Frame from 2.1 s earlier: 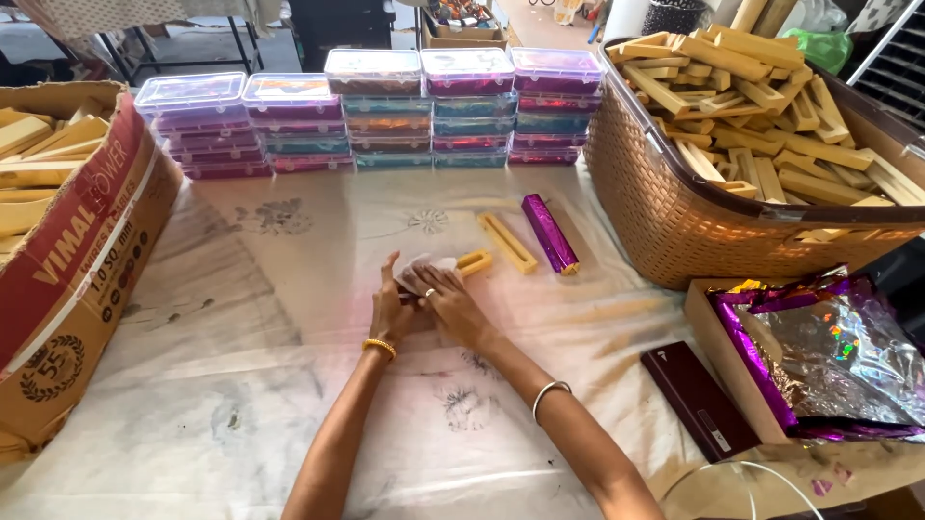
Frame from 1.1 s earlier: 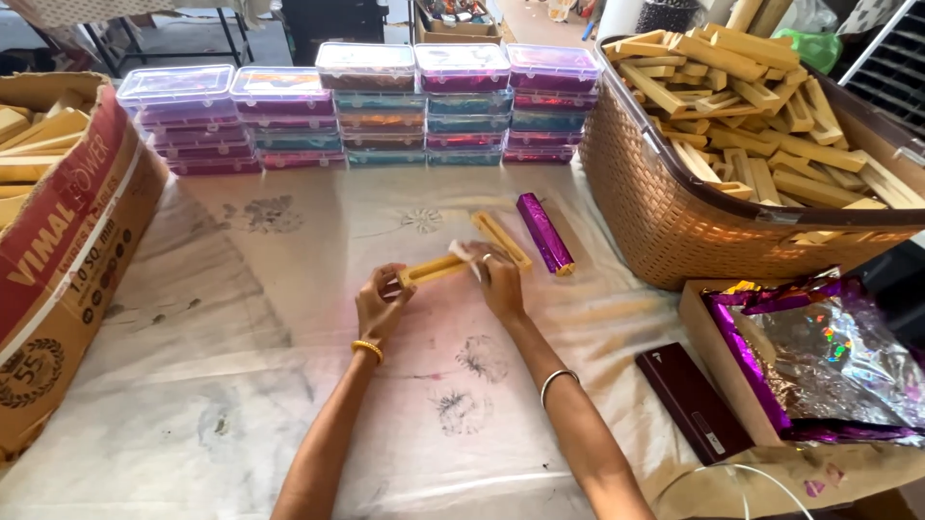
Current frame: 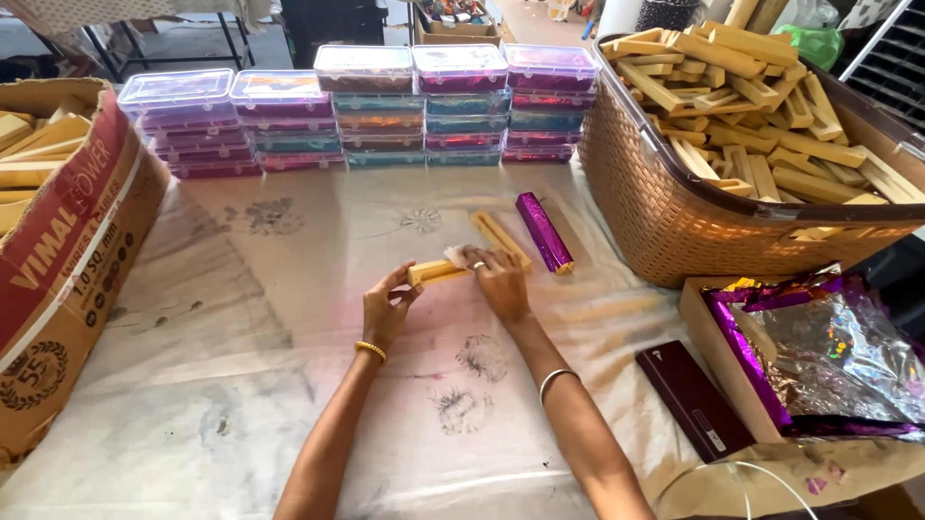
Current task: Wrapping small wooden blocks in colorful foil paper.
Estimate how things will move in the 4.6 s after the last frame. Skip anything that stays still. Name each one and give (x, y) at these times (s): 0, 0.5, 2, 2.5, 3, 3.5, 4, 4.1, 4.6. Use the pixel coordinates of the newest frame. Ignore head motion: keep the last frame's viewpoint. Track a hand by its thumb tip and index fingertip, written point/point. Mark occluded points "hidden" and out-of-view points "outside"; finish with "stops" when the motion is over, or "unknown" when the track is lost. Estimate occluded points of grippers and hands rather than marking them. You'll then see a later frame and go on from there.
small white wiping cloth: (461, 256) (461, 257) (481, 249) (410, 269) (435, 269) (467, 251) (418, 281) (415, 279) (404, 274)
left hand: (421, 286)/(411, 257) (427, 286)/(417, 257) (409, 279)/(415, 264) (400, 275)/(407, 267) (394, 276)/(413, 280) (412, 281)/(415, 272) (420, 298)/(398, 253) (421, 297)/(392, 251) (416, 282)/(422, 278)
right hand: (474, 269)/(465, 249) (475, 269)/(462, 252) (474, 265)/(471, 249) (415, 293)/(402, 268) (422, 299)/(418, 266) (472, 269)/(463, 250) (428, 290)/(410, 271) (444, 280)/(428, 263) (425, 289)/(412, 261)

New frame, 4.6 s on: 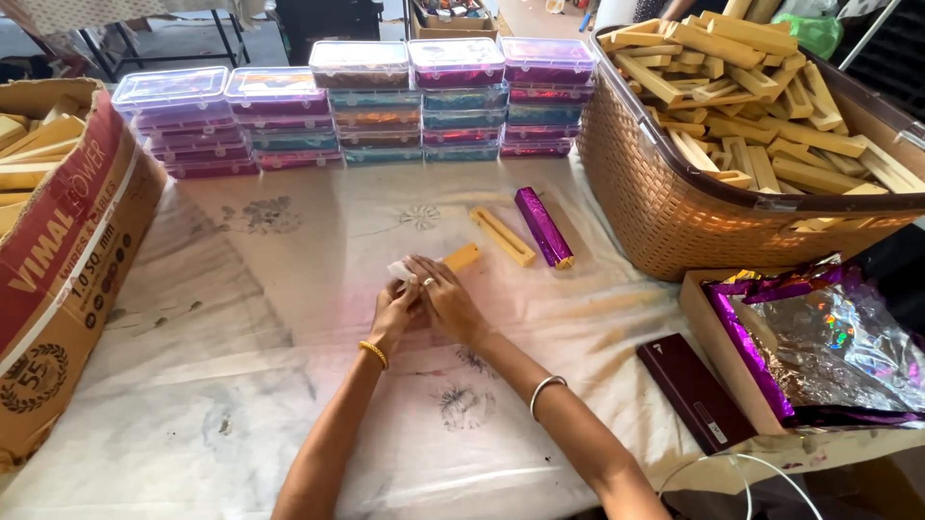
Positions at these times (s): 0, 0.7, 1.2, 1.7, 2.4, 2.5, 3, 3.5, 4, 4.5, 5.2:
small white wiping cloth: (403, 270) (400, 277) (456, 254) (470, 247) (477, 254) (478, 244) (407, 267) (453, 256) (438, 261) (398, 274) (450, 262)
left hand: (416, 278)/(421, 274) (397, 270)/(408, 270) (403, 271)/(404, 265) (393, 265)/(404, 254) (403, 267)/(407, 255) (415, 270)/(410, 251) (378, 272)/(408, 265) (389, 269)/(400, 264) (377, 269)/(404, 266) (381, 270)/(403, 268) (415, 305)/(411, 257)
right hand: (424, 285)/(412, 257) (413, 294)/(401, 268) (462, 268)/(455, 244) (472, 257)/(473, 241) (490, 248)/(478, 254) (490, 246)/(483, 245) (414, 295)/(398, 267) (457, 272)/(455, 247) (456, 276)/(448, 248) (416, 293)/(402, 268) (461, 273)/(457, 260)

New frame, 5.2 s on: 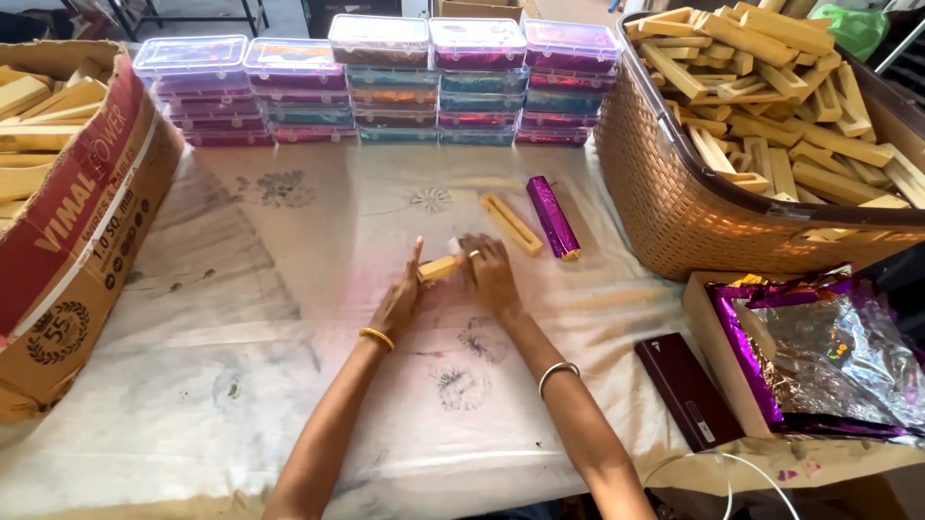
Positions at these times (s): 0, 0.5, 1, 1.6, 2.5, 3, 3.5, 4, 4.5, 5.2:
small white wiping cloth: (457, 247) (477, 244) (445, 259) (430, 258) (421, 260) (453, 252) (472, 246) (429, 258) (455, 257) (467, 243)
left hand: (419, 288)/(418, 240) (427, 276)/(422, 248) (432, 285)/(426, 258) (432, 286)/(423, 260) (426, 270)/(415, 251) (443, 279)/(430, 242) (426, 269)/(416, 238) (431, 275)/(428, 242) (436, 272)/(414, 236) (418, 257)/(421, 251)
right hand: (467, 259)/(463, 246) (483, 251)/(481, 242) (460, 270)/(454, 260) (441, 282)/(422, 258) (438, 271)/(427, 251) (468, 262)/(463, 246) (482, 254)/(483, 249) (446, 272)/(439, 255) (469, 267)/(458, 245) (476, 251)/(473, 233)

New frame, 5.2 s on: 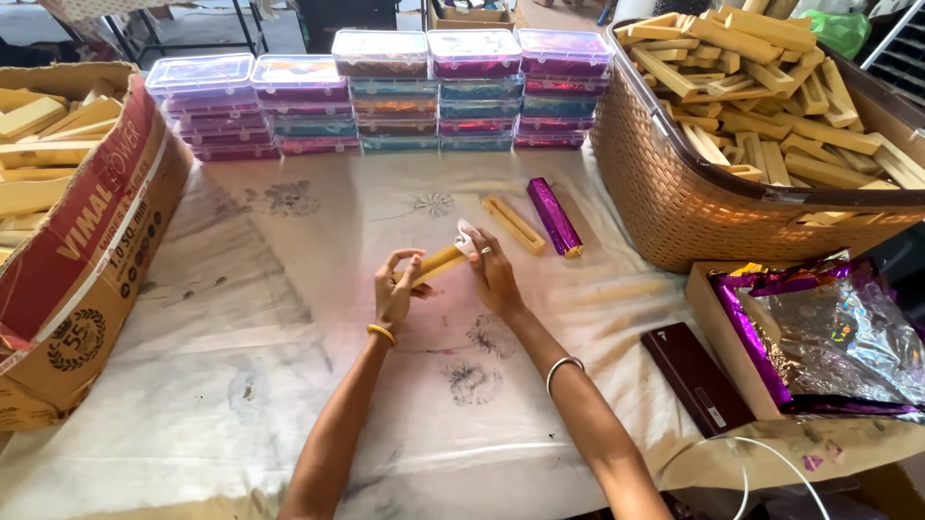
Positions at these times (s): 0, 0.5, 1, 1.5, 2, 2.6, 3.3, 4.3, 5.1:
grooved wooden block: (437, 261) (458, 269) (449, 272) (440, 276) (440, 265) (441, 267) (440, 264) (443, 259) (451, 251)
small white wiping cloth: (467, 240) (495, 239) (481, 231) (440, 260) (467, 236) (467, 267) (456, 277) (435, 258) (435, 261)
left hand: (419, 256)/(422, 250) (445, 268)/(437, 253) (440, 264)/(427, 258) (423, 257)/(421, 267) (433, 272)/(414, 253) (430, 272)/(421, 261) (428, 271)/(418, 261) (418, 258)/(417, 253) (427, 267)/(418, 241)
right hand: (476, 248)/(472, 231) (505, 231)/(488, 251) (480, 241)/(484, 235) (447, 265)/(438, 249) (471, 242)/(480, 230) (457, 260)/(474, 225) (465, 262)/(467, 236) (450, 268)/(440, 253) (449, 257)/(438, 241)

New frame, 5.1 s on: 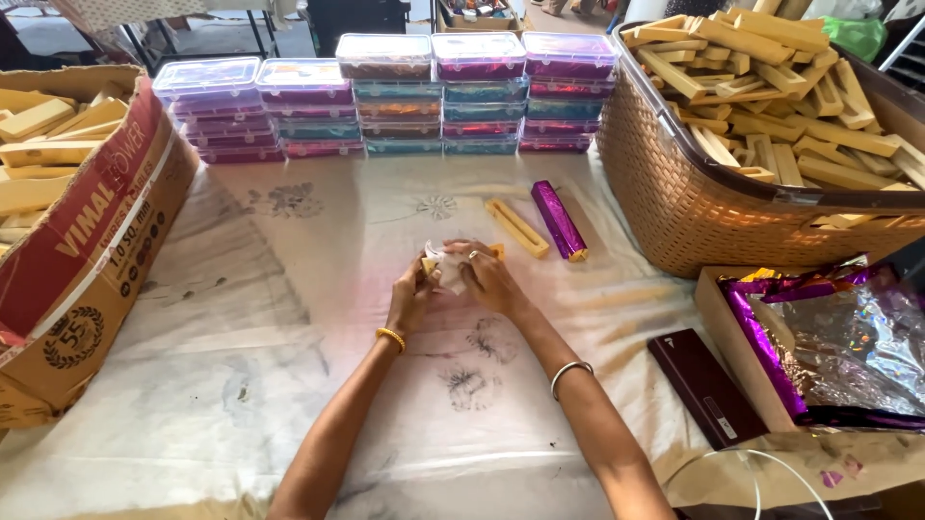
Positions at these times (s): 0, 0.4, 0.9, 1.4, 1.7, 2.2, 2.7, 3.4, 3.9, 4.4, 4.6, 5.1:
small white wiping cloth: (445, 266) (455, 261) (478, 253) (476, 255) (461, 259) (435, 262) (468, 251) (475, 253) (487, 257) (437, 273) (470, 263) (434, 269)
right hand: (459, 262)/(448, 247) (470, 259)/(457, 244) (488, 253)/(481, 236) (489, 260)/(480, 235) (476, 263)/(468, 239) (455, 268)/(445, 245) (480, 259)/(475, 241) (488, 259)/(482, 239) (490, 260)/(487, 242) (455, 271)/(441, 253) (480, 265)/(471, 245) (458, 270)/(440, 254)

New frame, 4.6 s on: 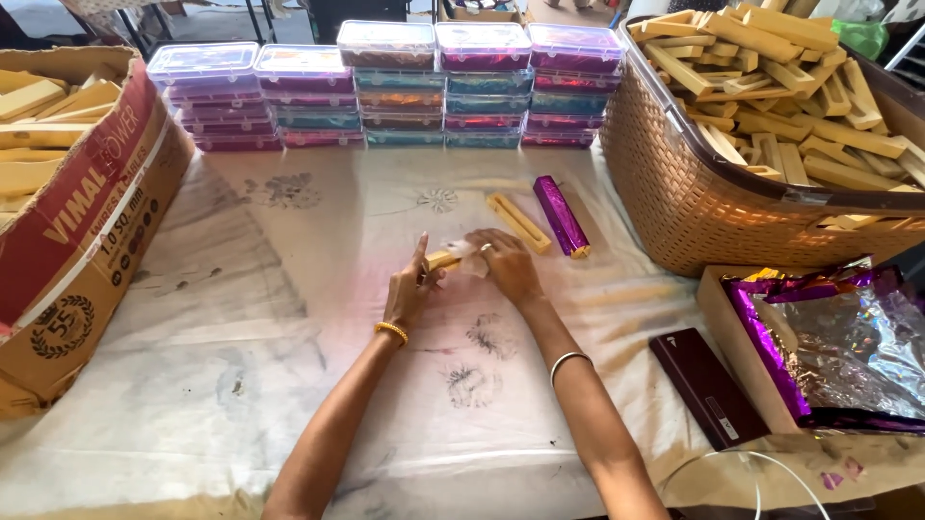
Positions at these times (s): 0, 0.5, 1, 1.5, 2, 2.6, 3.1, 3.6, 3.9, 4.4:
small white wiping cloth: (468, 256) (432, 261) (463, 259) (489, 247) (420, 276) (458, 255) (478, 238) (446, 251) (482, 239) (448, 266)
left hand: (442, 272)/(424, 231) (444, 274)/(425, 231) (444, 273)/(423, 235) (441, 270)/(430, 244) (422, 274)/(417, 254) (416, 245)/(432, 253) (428, 257)/(429, 253) (418, 253)/(430, 254) (440, 272)/(434, 247) (435, 287)/(436, 235)
right hand: (479, 257)/(470, 237) (456, 263)/(439, 246) (474, 255)/(467, 239) (498, 245)/(491, 237) (436, 280)/(422, 260) (461, 267)/(458, 245) (477, 255)/(488, 227) (455, 270)/(452, 241) (486, 247)/(490, 230) (457, 258)/(450, 251)

